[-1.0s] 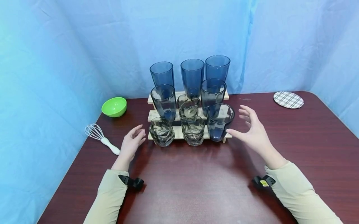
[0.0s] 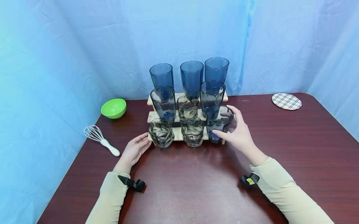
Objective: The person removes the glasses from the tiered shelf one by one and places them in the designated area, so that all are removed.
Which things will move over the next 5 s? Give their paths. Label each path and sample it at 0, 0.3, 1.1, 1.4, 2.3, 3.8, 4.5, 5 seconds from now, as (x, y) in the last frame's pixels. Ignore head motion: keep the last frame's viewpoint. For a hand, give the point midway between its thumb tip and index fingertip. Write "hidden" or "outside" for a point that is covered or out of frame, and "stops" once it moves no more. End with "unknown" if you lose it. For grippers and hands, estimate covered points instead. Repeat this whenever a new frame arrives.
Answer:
tall dark blue glass: (219, 124) (219, 124) (221, 125) (224, 127) (250, 120) (302, 107) (317, 107) (316, 105)
right hand: (223, 118) (223, 118) (224, 120) (227, 121) (253, 115) (309, 99) (326, 103) (324, 105)

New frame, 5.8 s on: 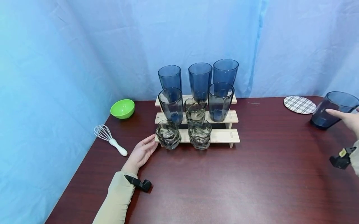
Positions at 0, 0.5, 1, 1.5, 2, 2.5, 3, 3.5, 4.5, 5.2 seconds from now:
right hand: (349, 108) (346, 113) (322, 119) (292, 120) (259, 125) (239, 128) (217, 127) (207, 129) (201, 129) (202, 130)

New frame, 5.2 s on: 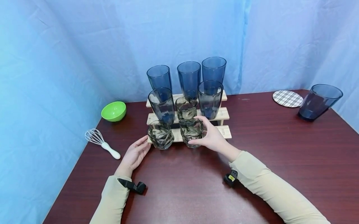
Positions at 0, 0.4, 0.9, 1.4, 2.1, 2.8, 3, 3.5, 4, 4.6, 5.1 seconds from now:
short faceted smoky glass: (191, 133) (192, 133) (195, 135) (201, 135) (208, 137) (222, 137) (227, 137) (243, 132) (258, 124) (275, 114) (283, 111)
right hand: (194, 128) (194, 129) (196, 130) (202, 131) (210, 132) (223, 134) (229, 133) (245, 128) (263, 120) (278, 110) (286, 105)

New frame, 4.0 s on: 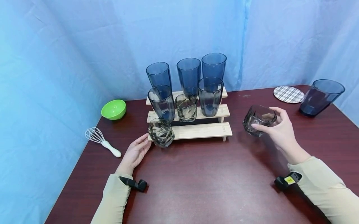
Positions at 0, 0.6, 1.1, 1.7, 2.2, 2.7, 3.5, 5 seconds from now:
short faceted smoky glass: (259, 121) (276, 111) (284, 107) stops
right hand: (263, 117) (279, 106) (287, 101) unknown

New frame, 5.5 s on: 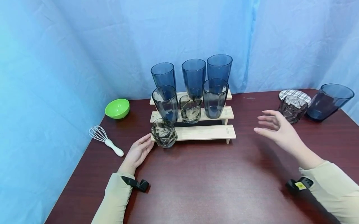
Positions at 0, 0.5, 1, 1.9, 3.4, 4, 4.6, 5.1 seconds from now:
short faceted smoky glass: (164, 133) (164, 133) (164, 133) (164, 133) (164, 133) (165, 135) (169, 137) (175, 138)
right hand: (260, 120) (239, 125) (214, 129) (181, 134) (168, 129) (170, 131) (174, 134) (179, 135)

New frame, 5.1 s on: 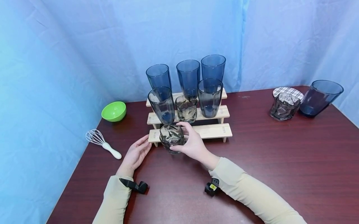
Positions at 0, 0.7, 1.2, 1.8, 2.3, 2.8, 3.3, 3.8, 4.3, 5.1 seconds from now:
short faceted smoky glass: (172, 139) (183, 136) (203, 131) (230, 126) (245, 121) (257, 114) (262, 112) (261, 112) (261, 110) (261, 109)
right hand: (176, 135) (187, 133) (208, 128) (234, 122) (250, 116) (261, 109) (266, 107) (265, 106) (267, 107) (268, 107)

